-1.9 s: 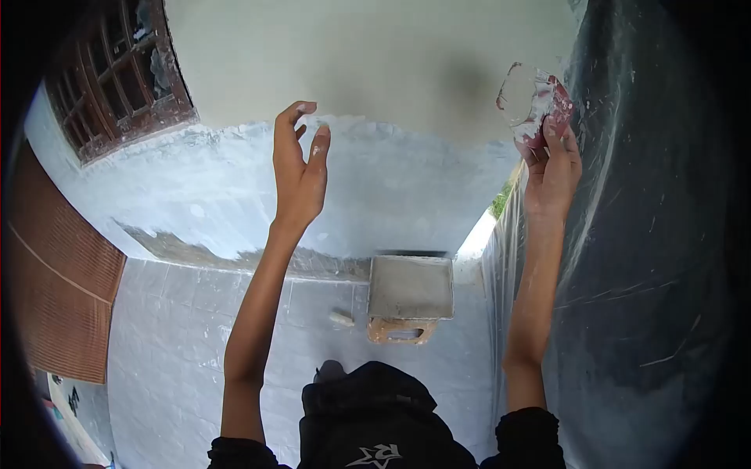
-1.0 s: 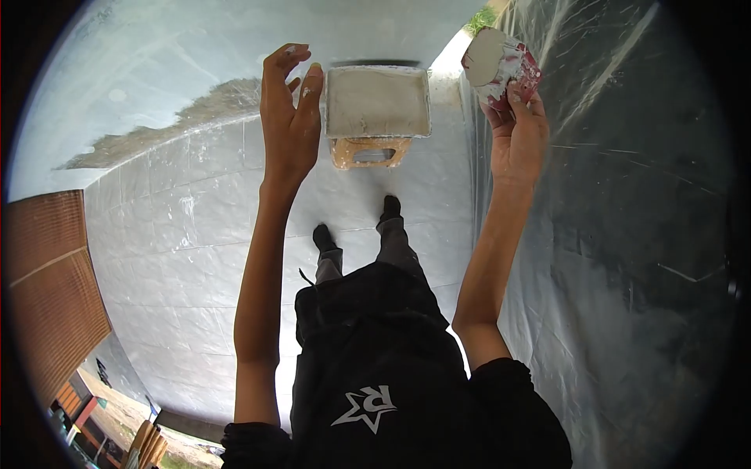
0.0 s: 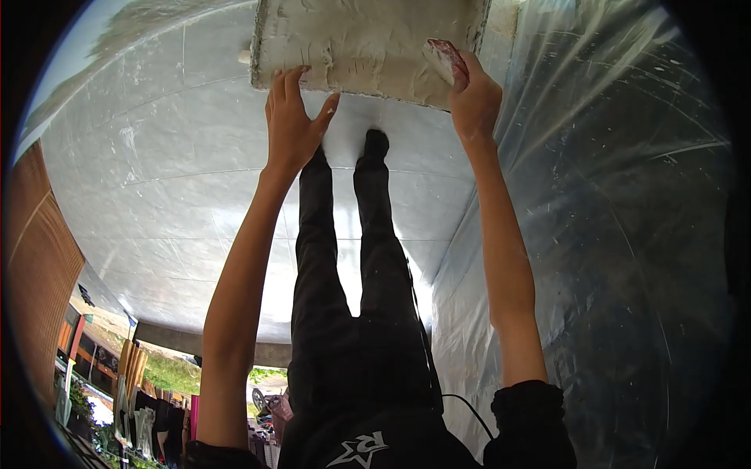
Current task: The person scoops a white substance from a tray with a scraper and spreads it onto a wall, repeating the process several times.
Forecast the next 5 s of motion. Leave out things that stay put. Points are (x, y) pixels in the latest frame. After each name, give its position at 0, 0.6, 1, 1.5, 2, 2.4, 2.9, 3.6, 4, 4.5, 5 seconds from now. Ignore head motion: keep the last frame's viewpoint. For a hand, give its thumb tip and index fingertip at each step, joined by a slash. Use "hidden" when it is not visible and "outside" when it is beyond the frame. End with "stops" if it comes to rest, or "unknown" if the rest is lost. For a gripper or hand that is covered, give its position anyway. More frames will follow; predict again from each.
red plaster-coated scraper: (444, 61) (426, 73) (418, 83) (418, 78) (496, 64) (675, 122) hidden hidden hidden hidden hidden
left hand: (335, 96)/(305, 67) (342, 90)/(298, 61) (345, 90)/(297, 60) (343, 91)/(298, 60) (313, 107)/(256, 73) (231, 208)/(142, 157) unknown
right hand: (456, 69)/(456, 56) (444, 77)/(439, 64) (437, 81)/(431, 70) (432, 75)/(424, 59) (508, 71)/(506, 52) (682, 161)/(679, 123) unknown

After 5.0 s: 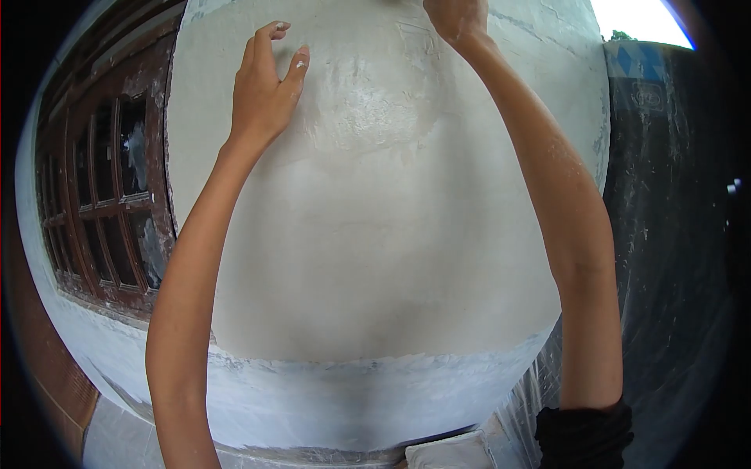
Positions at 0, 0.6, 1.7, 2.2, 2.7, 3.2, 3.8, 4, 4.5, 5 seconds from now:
red plaster-coated scraper: (437, 14) (392, 13) (399, 40) (438, 53) (451, 1) (417, 5) (416, 16) (470, 25) (460, 42) (437, 28)
left hand: (304, 53)/(282, 26) (314, 55)/(297, 28) (320, 56)/(307, 25) (326, 40)/(309, 12) (322, 44)/(307, 12) (322, 34)/(311, 5) (315, 38)/(296, 6) (318, 44)/(302, 11) (303, 46)/(288, 13) (314, 43)/(303, 6)
right hand: outside (419, 26)/(405, 10) (425, 52)/(410, 36) (454, 72)/(445, 56) outside outside (444, 4)/(449, 5) (486, 17)/(490, 16) (475, 40)/(487, 37) (456, 25)/(464, 19)

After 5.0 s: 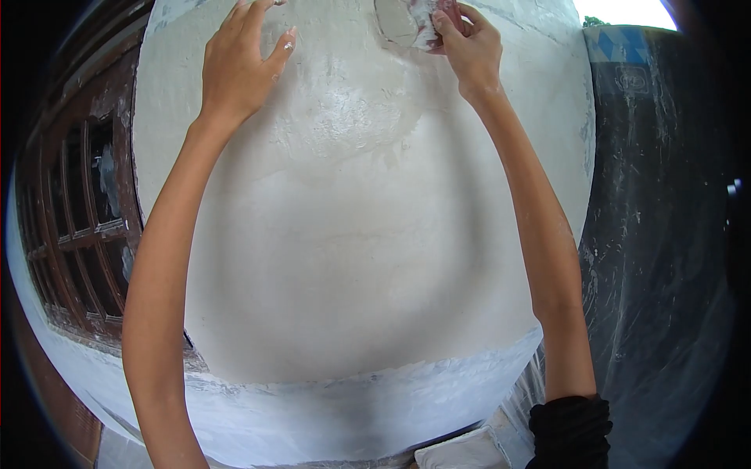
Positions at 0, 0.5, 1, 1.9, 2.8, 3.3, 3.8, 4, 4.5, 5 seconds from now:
red plaster-coated scraper: (414, 20) (411, 2) (388, 2) (341, 6) (391, 16) (389, 23) (389, 9) (392, 12) (397, 20) (403, 29)
left hand: (282, 42)/(270, 4) (271, 41)/(256, 4) (279, 42)/(274, 5) (287, 48)/(279, 12) (260, 59)/(253, 24) unknown
right hand: (435, 15)/(443, 10) outside outside outside (415, 4)/(420, 2) (412, 7)/outside outside outside outside (422, 6)/outside

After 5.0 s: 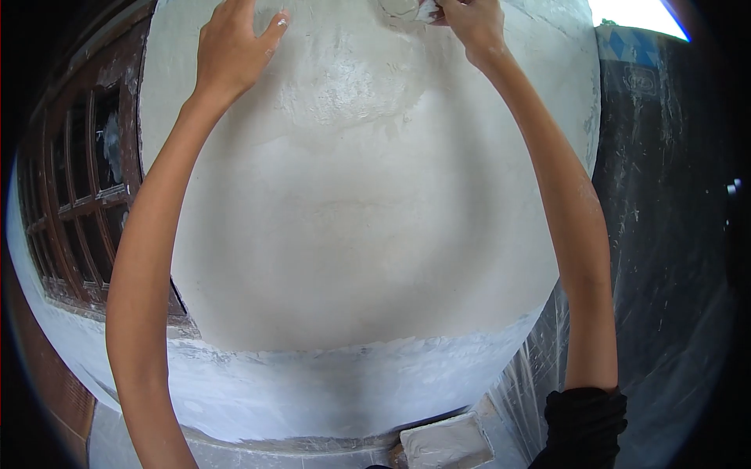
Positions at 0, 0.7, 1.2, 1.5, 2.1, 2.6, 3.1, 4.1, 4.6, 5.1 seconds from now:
red plaster-coated scraper: (412, 8) outside outside outside outside (410, 23) (444, 23) (506, 120) (527, 396) (558, 438)
left hand: (275, 23)/outside (291, 28)/outside (272, 38)/(261, 7) (253, 43)/(246, 12) (282, 40)/(275, 9) (306, 44)/(294, 7) (318, 53)/(309, 13) (271, 212)/(231, 148) (369, 467)/(340, 442) outside
right hand: outside outside outside outside outside (438, 10)/(444, 7) (467, 13)/(472, 12) (537, 131)/(536, 119) (545, 402)/(542, 389) (569, 439)/(567, 432)

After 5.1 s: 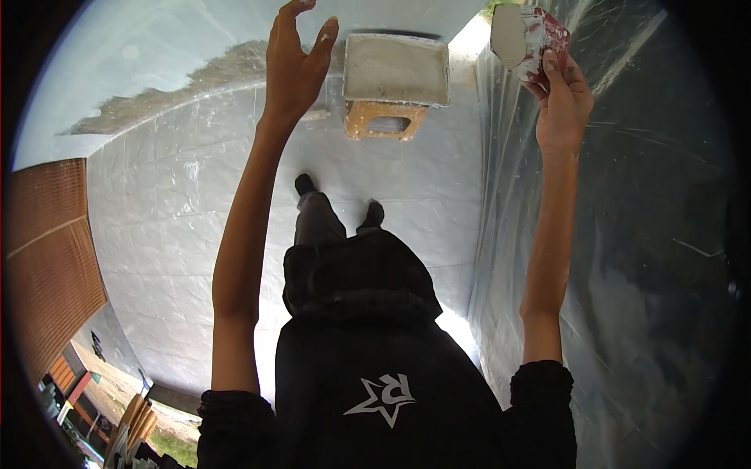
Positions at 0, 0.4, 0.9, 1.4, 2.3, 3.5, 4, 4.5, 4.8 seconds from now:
red plaster-coated scraper: (529, 42) (485, 77) (438, 80) (424, 77) (417, 94) (457, 33) hidden hidden hidden
left hand: (330, 23)/(309, 2) (366, 65)/(349, 47) (375, 98)/(358, 87) (380, 102)/(353, 83) (381, 103)/(346, 86) (369, 58)/(332, 38) unknown
right hand: (546, 54)/(546, 48) (495, 83)/(499, 82) (445, 82)/(446, 74) (431, 77)/(428, 71) (426, 91)/(421, 87) (466, 31)/(460, 26) unknown

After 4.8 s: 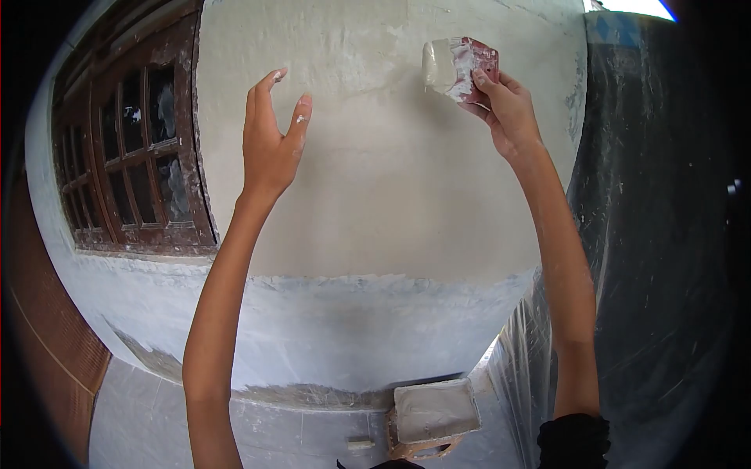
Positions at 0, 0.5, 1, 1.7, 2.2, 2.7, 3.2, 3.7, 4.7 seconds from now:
red plaster-coated scraper: (460, 68) (392, 17) (382, 39) (391, 63) (396, 107) (397, 33) (398, 28) (437, 28) (416, 35)
left hand: (311, 98)/(281, 73) (318, 95)/(296, 71) (309, 93)/(290, 72) unknown
right hand: (475, 73)/(467, 70) (412, 29)/(404, 17) (403, 52)/(384, 36) (413, 80)/(393, 61) (418, 122)/(407, 106) (409, 31)/(417, 17) (419, 20)/(428, 11) (452, 26)/(461, 20) (435, 32)/(441, 22)

